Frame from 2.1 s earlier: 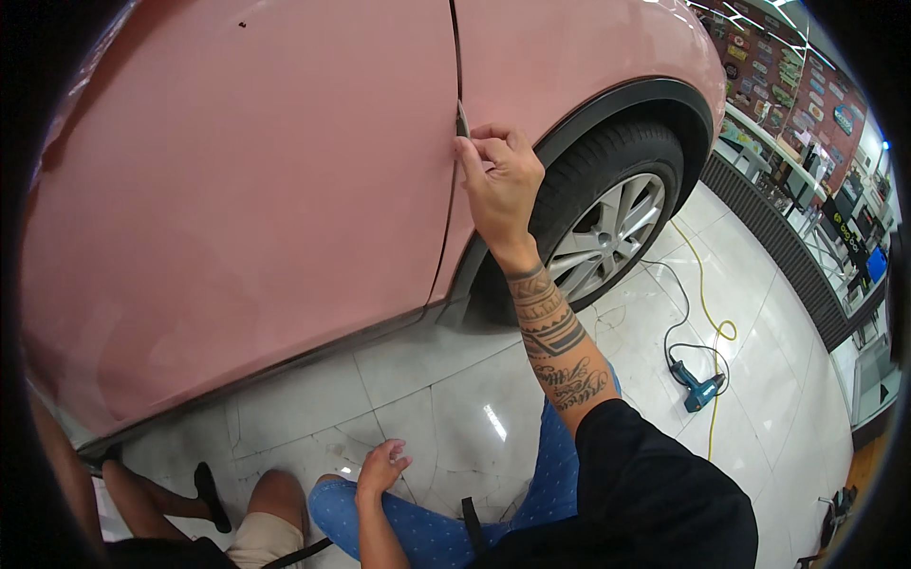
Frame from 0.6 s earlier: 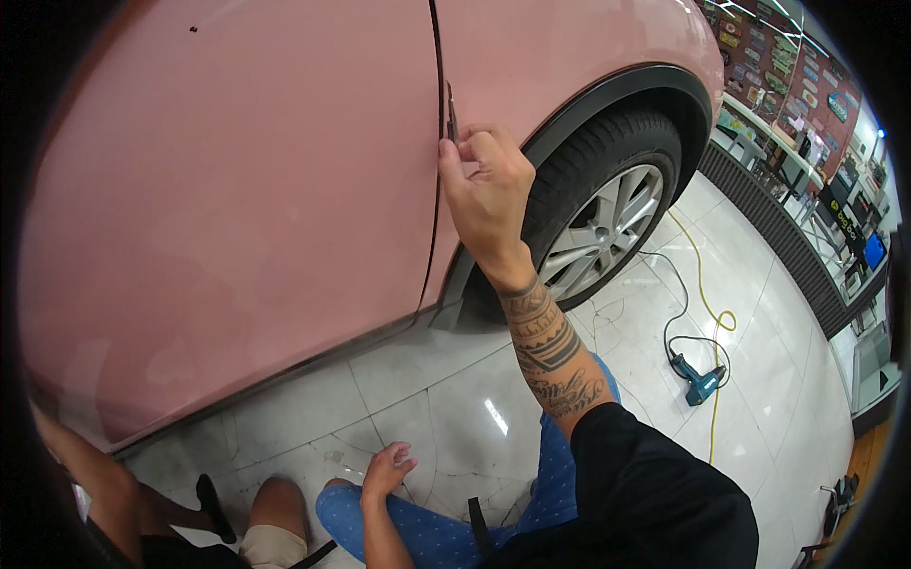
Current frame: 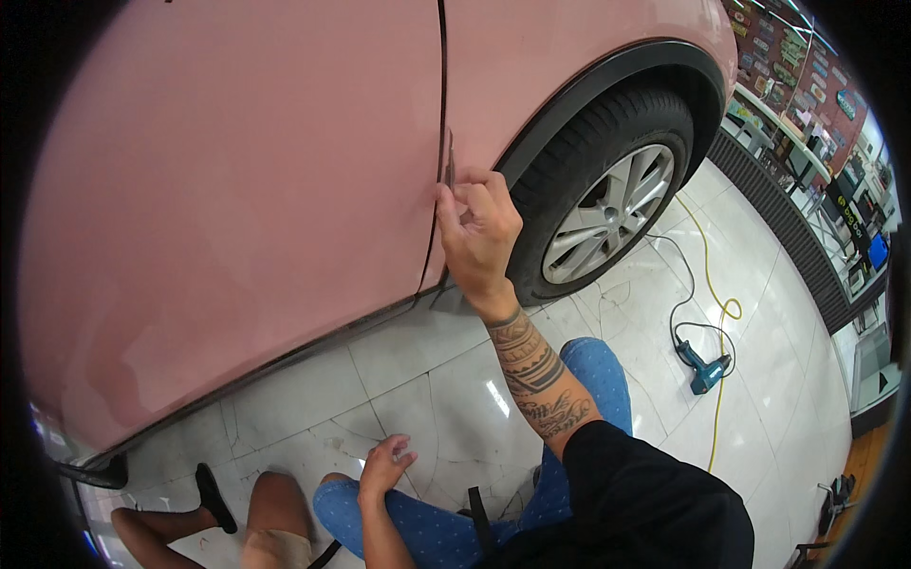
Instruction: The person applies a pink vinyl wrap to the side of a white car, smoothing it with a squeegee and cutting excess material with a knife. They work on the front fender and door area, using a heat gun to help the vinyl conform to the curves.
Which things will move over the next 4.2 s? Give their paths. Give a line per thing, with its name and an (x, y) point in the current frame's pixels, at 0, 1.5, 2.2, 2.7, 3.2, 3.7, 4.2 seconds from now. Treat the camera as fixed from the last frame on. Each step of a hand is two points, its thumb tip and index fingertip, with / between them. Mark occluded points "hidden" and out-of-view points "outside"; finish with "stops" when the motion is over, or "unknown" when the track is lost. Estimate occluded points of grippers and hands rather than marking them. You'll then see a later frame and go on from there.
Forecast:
slim metal utility knife: (450, 166) (434, 280) (428, 298) (418, 316) (484, 391) (688, 447) hidden
left hand: (415, 456)/(405, 440) (435, 470)/(424, 451) (438, 471)/(428, 452) (439, 473)/(429, 453) (429, 464)/(430, 455) (703, 418)/(704, 430) unknown
right hand: (442, 190)/(455, 202) (425, 289)/(434, 293) (421, 306)/(428, 308) (411, 321)/(421, 325) (488, 393)/(484, 415) (771, 446)/(747, 432) unknown

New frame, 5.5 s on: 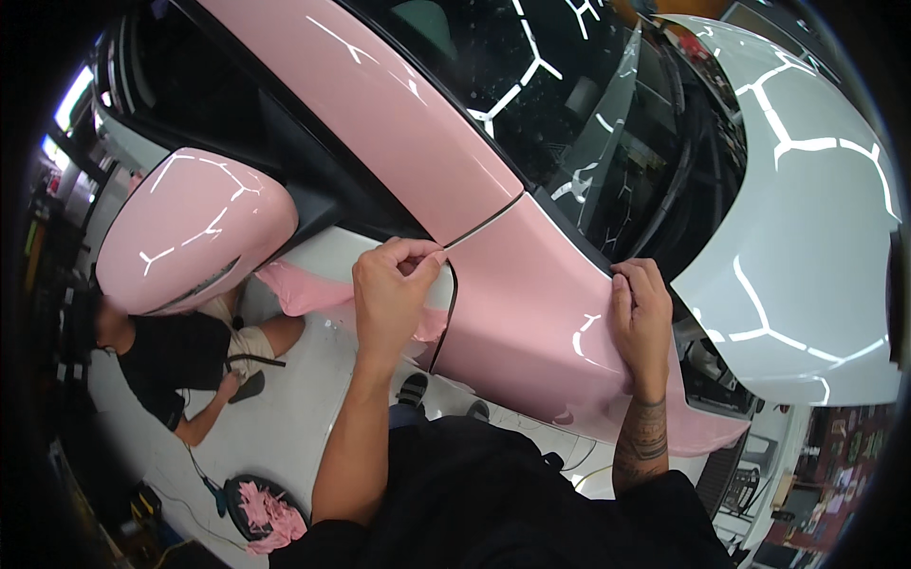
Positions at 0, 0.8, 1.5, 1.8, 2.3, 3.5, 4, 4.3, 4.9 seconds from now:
left hand: (439, 256)/(434, 252) (441, 262)/(440, 257) (433, 279)/(438, 263) (438, 285)/(441, 267) (444, 295)/(438, 266) (441, 282)/(440, 268) (441, 282)/(441, 272) (446, 284)/(444, 277) (437, 279)/(437, 265)

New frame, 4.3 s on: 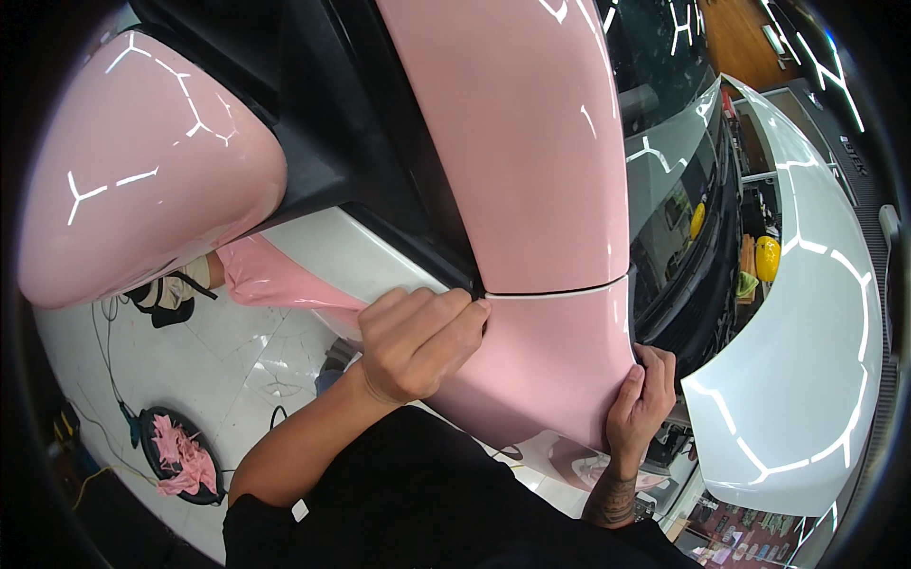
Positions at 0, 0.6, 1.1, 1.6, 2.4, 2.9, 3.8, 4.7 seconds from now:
left hand: (470, 312)/(477, 309) (461, 303)/(475, 293) (469, 311)/(481, 299) (466, 314)/(478, 299) (466, 308)/(478, 298) (419, 257)/(399, 264) (219, 397)/(214, 397) (205, 395)/(204, 395)
right hand: (638, 370)/(640, 350) (638, 362)/(640, 347) (636, 362)/(640, 347) (638, 364)/(639, 346) (637, 362)/(639, 345) (582, 312)/(668, 260) (546, 277)/(674, 176) (556, 276)/(663, 187)

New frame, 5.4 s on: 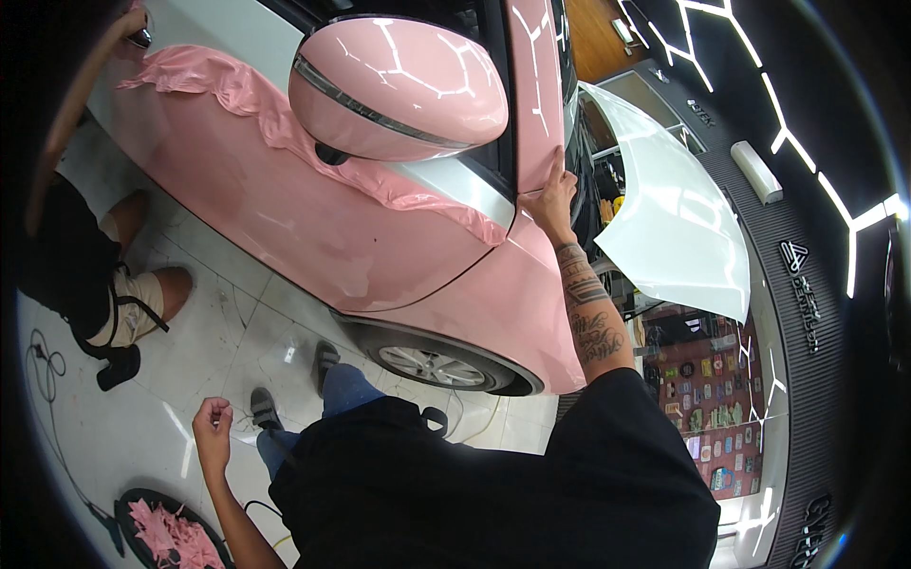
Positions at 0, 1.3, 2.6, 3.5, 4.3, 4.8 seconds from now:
slim metal utility knife: hidden hidden hidden hidden (501, 246) (497, 213)
left hand: (227, 410)/(226, 407) (265, 391)/(263, 386) (288, 435)/(280, 427) (316, 384)/(311, 383) (501, 247)/(499, 241) (490, 216)/(489, 211)
right hand: (527, 197)/(564, 149) (524, 198)/(565, 151) (403, 403)/(400, 404) (444, 411)/(448, 414) (503, 250)/(482, 249) (556, 226)/(554, 218)

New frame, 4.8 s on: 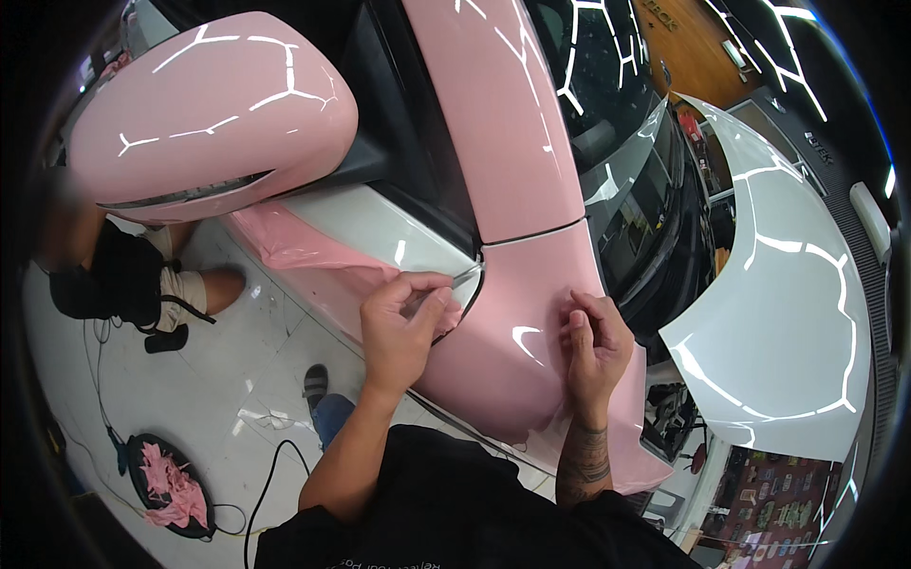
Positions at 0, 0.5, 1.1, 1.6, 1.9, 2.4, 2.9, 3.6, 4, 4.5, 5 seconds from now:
slim metal utility knife: (455, 282) (458, 277) (459, 278) (462, 275) (463, 273) (465, 266) (440, 274) (464, 268) (453, 258) (460, 261) (350, 280)
left hand: (438, 288)/(446, 277) (449, 285)/(454, 282) (447, 287)/(456, 287) (453, 285)/(456, 287) (455, 282)/(452, 286) (458, 275)/(452, 282) (438, 287)/(431, 279) (454, 267)/(460, 257) (448, 265)/(451, 254) (459, 273)/(448, 262) (362, 296)/(352, 295)
right hand: (575, 311)/(574, 295) (566, 319)/(566, 306) (564, 326)/(563, 311) (566, 324)/(563, 313) (566, 324)/(564, 313) (569, 321)/(564, 310) (569, 322)/(563, 311) (557, 314)/(557, 303) (555, 310)/(555, 303) (470, 282)/(467, 292) (479, 266)/(483, 277)

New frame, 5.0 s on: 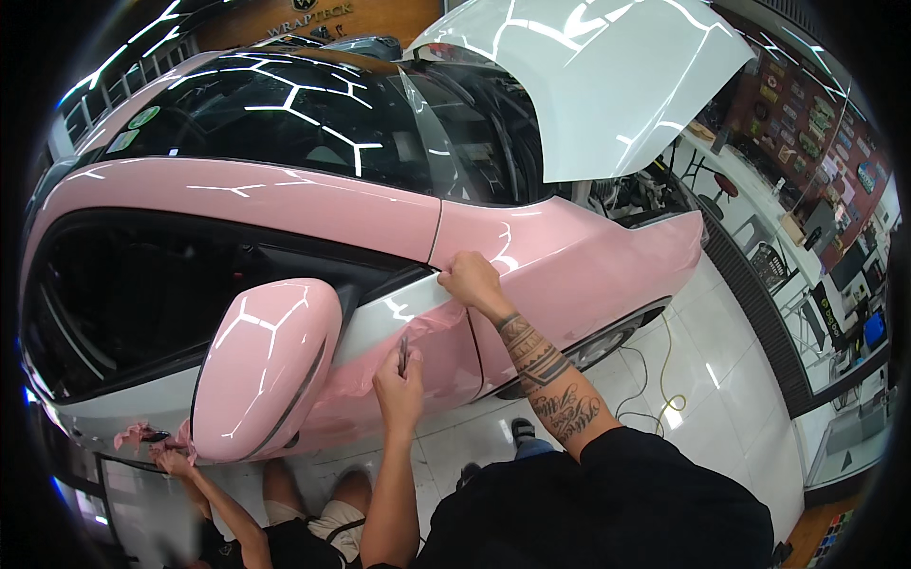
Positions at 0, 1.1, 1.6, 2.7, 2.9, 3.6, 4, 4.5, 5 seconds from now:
slim metal utility knife: (403, 356) (431, 306) (426, 297) (417, 314) (421, 308) (422, 306) (417, 294) (417, 302) (413, 288)
left hand: (416, 353)/(413, 361) (435, 311)/(433, 310) (431, 299)/(423, 294) (422, 314)/(418, 316) (425, 308)/(420, 310) (430, 298)/(423, 299) (426, 296)/(416, 296) stops
right hand: (442, 278)/(452, 279) (582, 407)/(580, 404) (577, 410)/(577, 407) (578, 377)/(578, 374) (581, 376)/(580, 373) (578, 378)/(577, 376) (578, 383)/(577, 382) (567, 389)/(564, 385) (574, 391)/(572, 386)

